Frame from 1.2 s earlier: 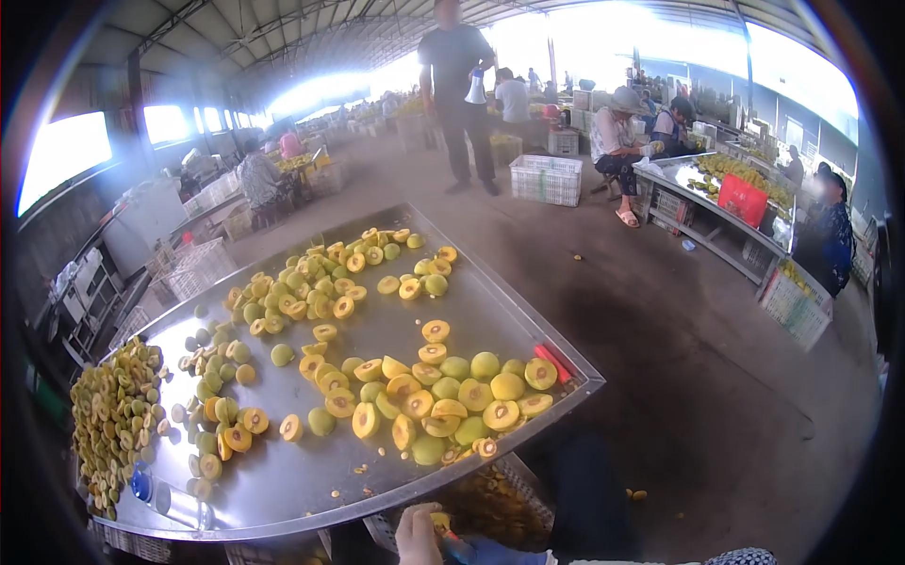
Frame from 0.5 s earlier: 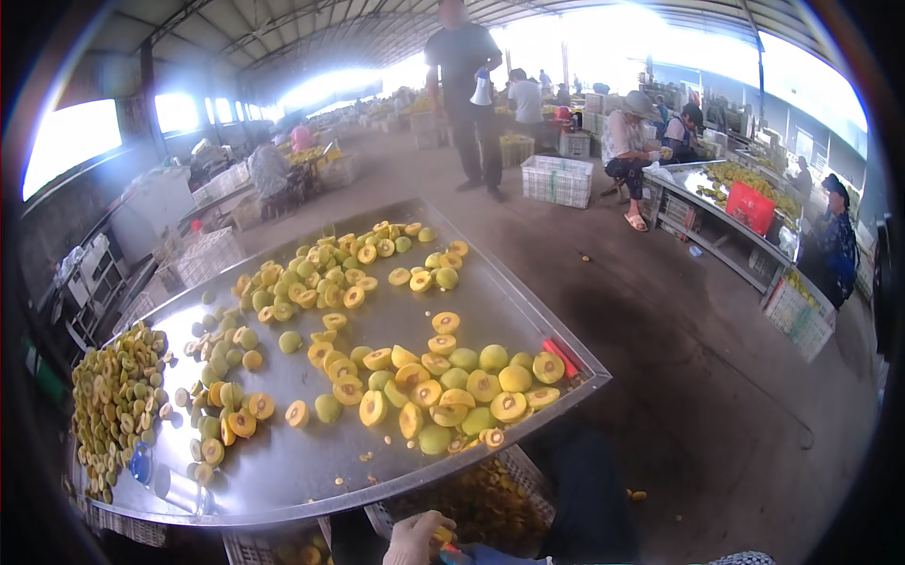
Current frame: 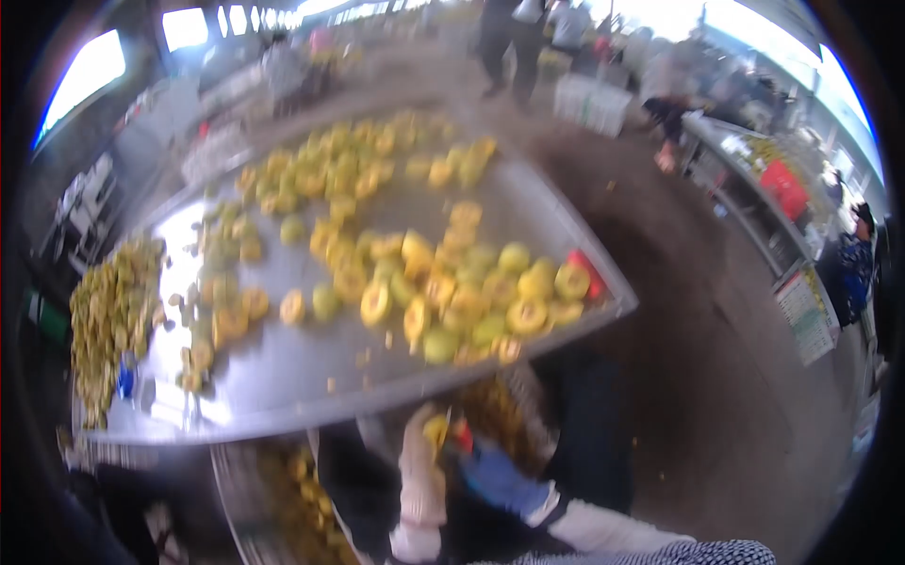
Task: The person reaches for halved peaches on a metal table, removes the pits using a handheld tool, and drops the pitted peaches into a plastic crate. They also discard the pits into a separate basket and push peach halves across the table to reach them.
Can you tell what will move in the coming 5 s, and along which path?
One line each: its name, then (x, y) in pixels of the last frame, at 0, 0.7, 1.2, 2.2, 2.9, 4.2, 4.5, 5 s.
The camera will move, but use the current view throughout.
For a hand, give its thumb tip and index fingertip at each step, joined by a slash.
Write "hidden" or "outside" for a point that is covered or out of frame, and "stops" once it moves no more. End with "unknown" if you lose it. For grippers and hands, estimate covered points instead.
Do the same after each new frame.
red-handled pitting tool: (464, 436) (458, 450) (453, 458) (473, 453) (457, 420) (450, 451) (454, 454) (458, 467)
yellow peach half: (375, 302) (375, 302) (375, 302) (375, 302) (399, 388) (430, 435) (437, 435) (437, 429)
left hand: (418, 428)/(432, 408) (419, 428)/(425, 412) (429, 421)/(446, 419) (311, 411)/(298, 397) (392, 373)/(390, 358) (421, 428)/(428, 407) (406, 413)/(436, 410) (429, 422)/(443, 409)
right hand: (449, 451)/(443, 434) (450, 462)/(448, 471) (451, 466)/(452, 489) (473, 438)/(470, 472) (454, 430)/(446, 445) (449, 455)/(451, 485) (445, 464)/(449, 474) (455, 449)/(456, 487)

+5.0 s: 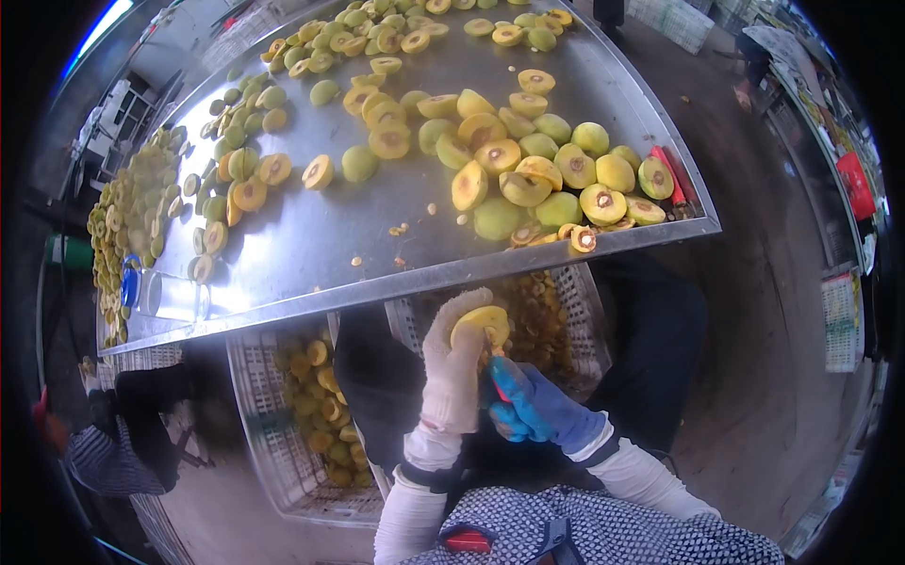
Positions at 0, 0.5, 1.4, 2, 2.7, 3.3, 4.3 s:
red-handled pitting tool: (501, 381) (499, 389) (515, 343) (533, 346) (510, 338) (532, 371) (562, 285)
yellow peach half: (482, 329) (500, 343) hidden hidden hidden hidden hidden
yellow peach half: (470, 185) (470, 185) (470, 185) (459, 209) (503, 308) (418, 346) hidden
yellow peach half: (523, 189) (523, 189) (523, 189) (523, 189) (523, 189) (523, 189) (524, 300)
left hand: (473, 320)/(492, 304) (504, 325)/(517, 325) (354, 304)/(336, 278) (470, 217)/(441, 189) (483, 291)/(499, 278) (386, 318)/(413, 311) (527, 328)/(518, 274)
right hand: (501, 359)/(493, 405) (510, 380)/(496, 423) (517, 339)/(510, 379) (537, 341)/(520, 378) (513, 340)/(500, 376) (545, 357)/(528, 408) (550, 292)/(524, 316)

